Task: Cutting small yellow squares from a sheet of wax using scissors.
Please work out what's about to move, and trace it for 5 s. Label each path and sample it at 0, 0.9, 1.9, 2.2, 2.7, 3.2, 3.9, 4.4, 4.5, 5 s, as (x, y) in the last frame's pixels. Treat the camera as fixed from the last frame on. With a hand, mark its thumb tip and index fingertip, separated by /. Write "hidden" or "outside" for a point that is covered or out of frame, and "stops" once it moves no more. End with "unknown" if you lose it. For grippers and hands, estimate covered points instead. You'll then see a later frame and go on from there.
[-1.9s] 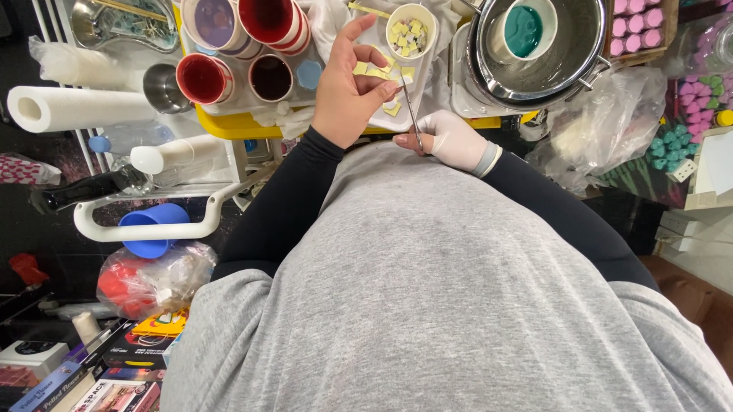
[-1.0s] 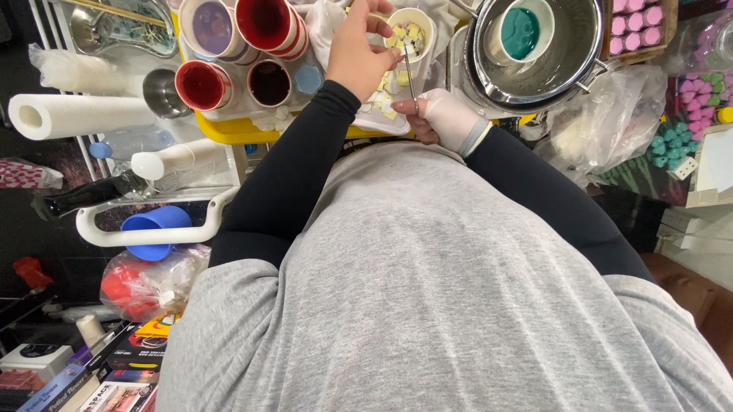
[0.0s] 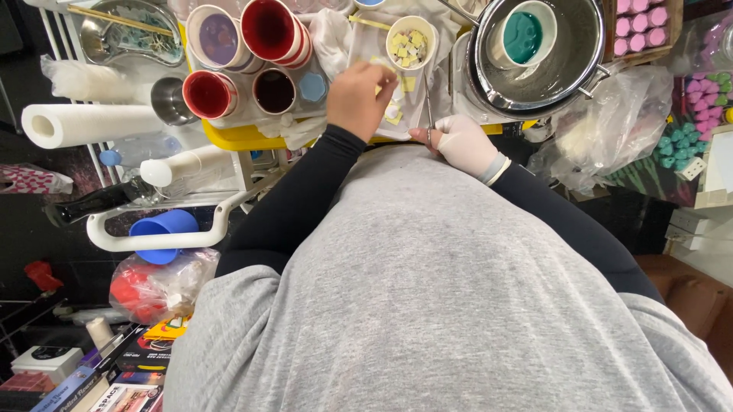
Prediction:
small metal scissors: (429, 111) (413, 131) (419, 139) (433, 140) (439, 139) (436, 141) (434, 139) stops
small yellow wax piece: hidden (372, 83) (392, 89) (416, 92) (442, 101) (437, 105) (437, 102) stops
left hand: (394, 84)/(391, 81) (378, 113)/(373, 95) (380, 96)/(383, 92) (402, 99)/(402, 105) (429, 107)/(429, 108) stops
right hand: (413, 132)/(436, 156) (400, 156)/(426, 171) (407, 175)/(428, 178) (416, 175)/(429, 180) (419, 171)/(433, 177) (414, 173)/(431, 181) (412, 167)/(421, 174) (414, 163)/(406, 152) (414, 164)/(419, 164) (412, 162)/(403, 152)

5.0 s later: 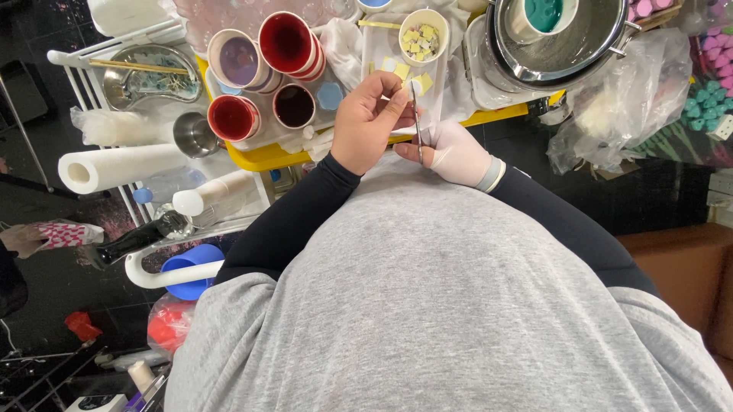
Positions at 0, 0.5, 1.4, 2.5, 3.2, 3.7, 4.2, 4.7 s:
small metal scissors: (417, 122) (417, 125) (456, 103) (427, 113) (425, 110) (425, 107) (426, 83) (433, 75)
small yellow wax piece: (410, 88) (408, 88) (406, 77) (412, 65) (421, 70) (423, 67) (426, 48) (426, 32)
left hand: (403, 95)/(404, 95) (411, 89)/(393, 58) (391, 82)/(400, 75) (399, 62)/(404, 75) (410, 72)/(414, 80) (413, 69)/(416, 76) (418, 46)/(419, 57) (421, 36)/(418, 37)
right hand: (397, 152)/(390, 145) (403, 149)/(409, 154) (426, 115)/(420, 116) (408, 142)/(426, 156) (407, 137)/(419, 151) (406, 132)/(425, 150) (406, 105)/(434, 131) (416, 95)/(432, 114)

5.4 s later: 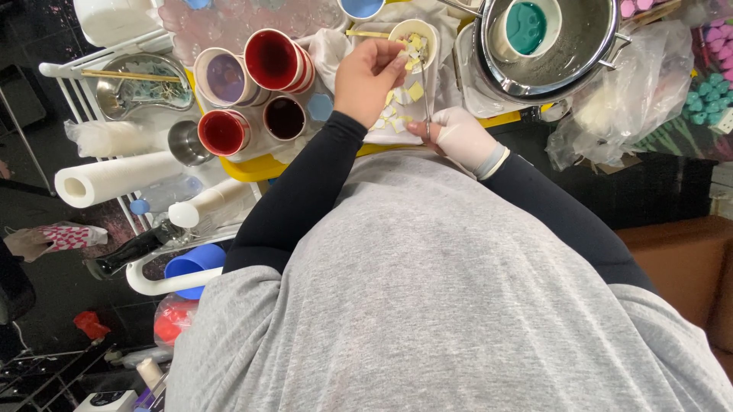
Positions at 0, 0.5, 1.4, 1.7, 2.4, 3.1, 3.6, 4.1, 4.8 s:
small metal scissors: (426, 105) (413, 115) (410, 114) (410, 114) (404, 100) (421, 115) (420, 124) (423, 121) (417, 119)
small yellow wax piece: (408, 51) (394, 73) (402, 78) (402, 78) (397, 68) hidden hidden hidden hidden
small yellow wax piece: hidden hidden hidden hidden hidden hidden hidden (394, 108) (385, 134)
left hand: (402, 59)/(403, 50) (387, 77)/(391, 58) (392, 80)/(374, 59) (393, 81)/(376, 61) (390, 68)/(373, 55) (373, 56)/(373, 45) (398, 101)/(389, 89) (388, 112)/(385, 112) (379, 137)/(373, 139)
right hand: (410, 125)/(429, 147) (398, 144)/(427, 159) (395, 138)/(423, 154) (394, 138)/(423, 155) (391, 125)/(421, 142) (408, 140)/(436, 158) (409, 153)/(435, 165) (409, 145)/(433, 163) (397, 132)/(402, 136)

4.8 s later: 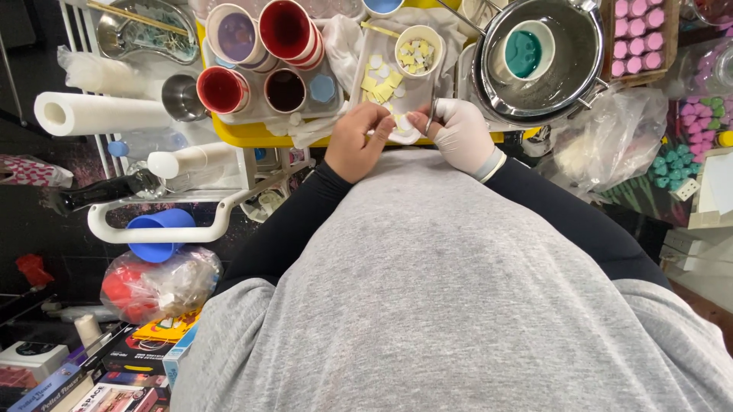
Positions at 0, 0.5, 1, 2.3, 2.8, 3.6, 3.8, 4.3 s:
small metal scissors: (433, 110) (424, 122) (428, 117) (423, 119) (423, 115) (423, 115) (423, 112) (419, 126)
small yellow wax piece: (399, 119) (407, 76) (427, 74) (423, 77) (422, 76) (421, 79) (420, 78) (413, 107)
left hand: (393, 121)/(386, 122) (399, 76)/(398, 86) (417, 76)/(417, 83) (412, 75)/(412, 85) (413, 74)/(413, 83) (413, 78)/(410, 87) (410, 77)/(406, 82) (407, 110)/(414, 102)
right hand: (411, 119)/(414, 124) (406, 148)/(415, 157) (409, 145)/(414, 153) (405, 145)/(421, 158) (405, 142)/(415, 154) (405, 142)/(435, 157) (408, 138)/(427, 151) (412, 152)/(440, 163)

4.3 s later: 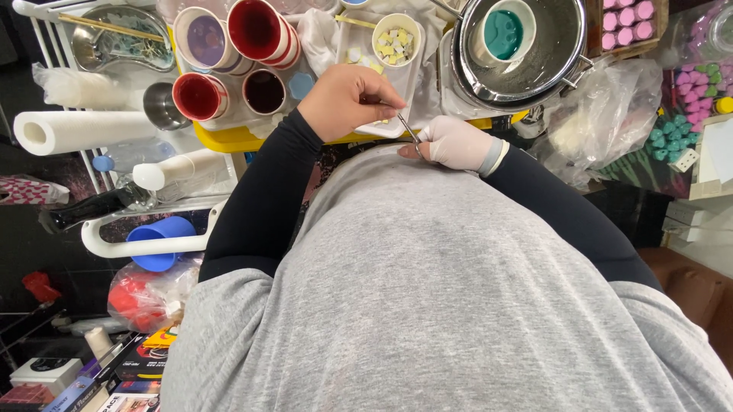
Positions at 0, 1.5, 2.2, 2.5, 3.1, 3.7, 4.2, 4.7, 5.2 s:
small metal scissors: (408, 128) (427, 101) (404, 118) (407, 118) (406, 117) (407, 102) (407, 82) (411, 82) (408, 95)
small yellow wax piece: (400, 111) (392, 109) (392, 70) (404, 79) (404, 82) (407, 66) (406, 50) (406, 47) (391, 55)
left hand: (394, 114)/(400, 106) (378, 105)/(380, 115) (383, 76)/(387, 79) (394, 82)/(396, 89) (393, 85)/(395, 91) (397, 68)/(396, 77) (400, 51)/(397, 55) (403, 46)/(387, 50) (373, 77)/(384, 43)
right hand: (401, 155)/(431, 165) (402, 112)/(397, 115) (388, 150)/(404, 161) (390, 149)/(402, 158) (388, 148)/(400, 157) (393, 127)/(418, 148) (392, 102)/(418, 115) (398, 101)/(422, 117) (394, 121)/(416, 138)

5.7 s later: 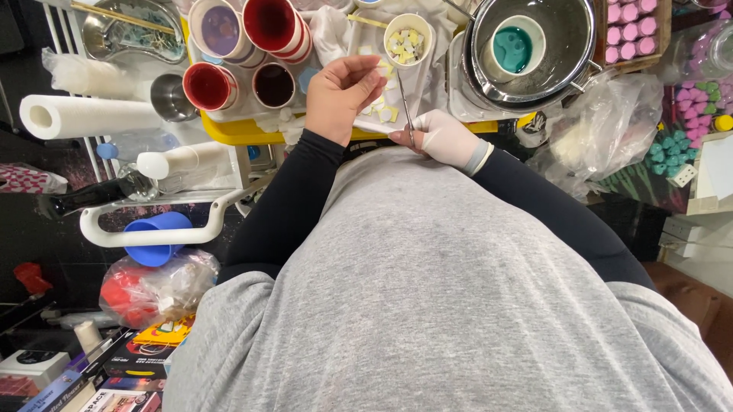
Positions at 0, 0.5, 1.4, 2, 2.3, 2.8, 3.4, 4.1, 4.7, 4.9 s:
small metal scissors: (405, 110) (409, 110) (413, 108) (416, 92) (417, 90) (418, 100) (407, 114) (398, 92) (415, 94) (413, 97)
small yellow wax piece: (384, 69) (407, 70) (414, 71) (417, 58) (415, 56) hidden hidden hidden hidden hidden
left hand: (375, 74)/(376, 60) (394, 73)/(372, 37) (401, 73)/(377, 54) (406, 57)/(383, 42) (409, 57)/(386, 42) (408, 49)/(401, 39) (414, 121)/(415, 116) (404, 106)/(401, 89) (392, 126)/(388, 110) (390, 118)/(385, 106)
right hand: (393, 137)/(415, 153) (393, 136)/(410, 152) (394, 133)/(404, 148) (397, 113)/(424, 131) (400, 113)/(431, 129) (402, 121)/(422, 146) (403, 140)/(399, 148) (399, 123)/(398, 123) (419, 130)/(420, 132) (417, 131)/(418, 134)

